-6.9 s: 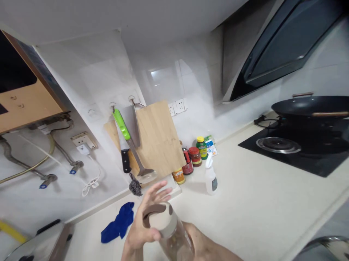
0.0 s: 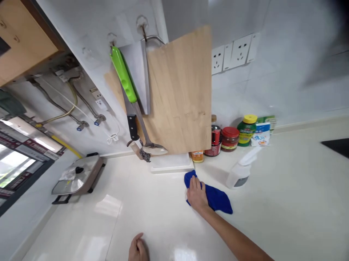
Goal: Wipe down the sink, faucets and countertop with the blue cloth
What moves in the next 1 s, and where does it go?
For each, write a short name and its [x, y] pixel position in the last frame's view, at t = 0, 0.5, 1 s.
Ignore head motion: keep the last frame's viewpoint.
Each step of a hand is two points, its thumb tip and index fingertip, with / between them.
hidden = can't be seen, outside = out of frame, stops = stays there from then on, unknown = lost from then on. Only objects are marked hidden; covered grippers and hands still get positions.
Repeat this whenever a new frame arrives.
blue cloth: [208, 194] [183, 222] [238, 228]
right hand: [190, 190]/[191, 179] [171, 240]/[162, 224] [230, 237]/[224, 219]

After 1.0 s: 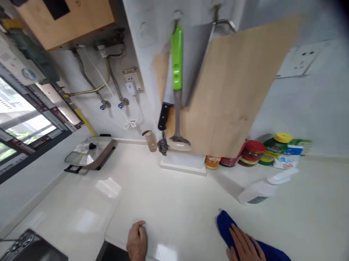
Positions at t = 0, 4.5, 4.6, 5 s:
blue cloth: [245, 242] [111, 176] [118, 179] [174, 205]
left hand: [139, 228]/[143, 224] [123, 171]/[121, 166] [131, 176]/[129, 170] [187, 222]/[189, 205]

